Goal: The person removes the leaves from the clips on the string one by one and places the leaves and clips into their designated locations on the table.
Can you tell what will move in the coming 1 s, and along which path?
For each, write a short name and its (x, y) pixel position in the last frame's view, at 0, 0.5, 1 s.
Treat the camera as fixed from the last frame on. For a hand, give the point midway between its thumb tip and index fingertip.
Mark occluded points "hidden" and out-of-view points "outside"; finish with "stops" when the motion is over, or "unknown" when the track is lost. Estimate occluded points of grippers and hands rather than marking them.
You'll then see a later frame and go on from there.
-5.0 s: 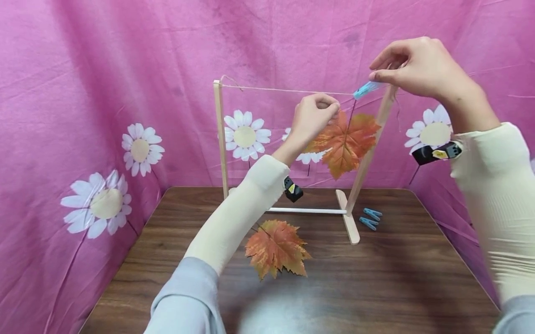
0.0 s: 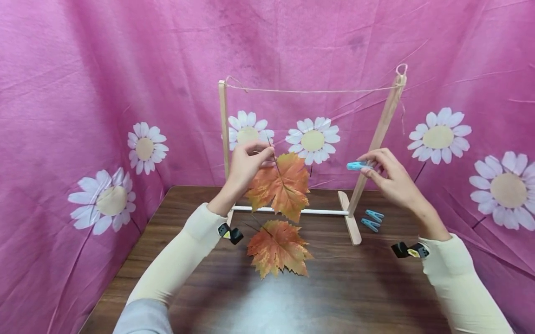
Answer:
orange maple leaf: (282, 186) (279, 197) (271, 211)
light blue clothespin: (359, 166) (358, 188) (364, 205)
left hand: (279, 148) (268, 162) (259, 179)
right hand: (368, 166) (364, 189) (373, 208)

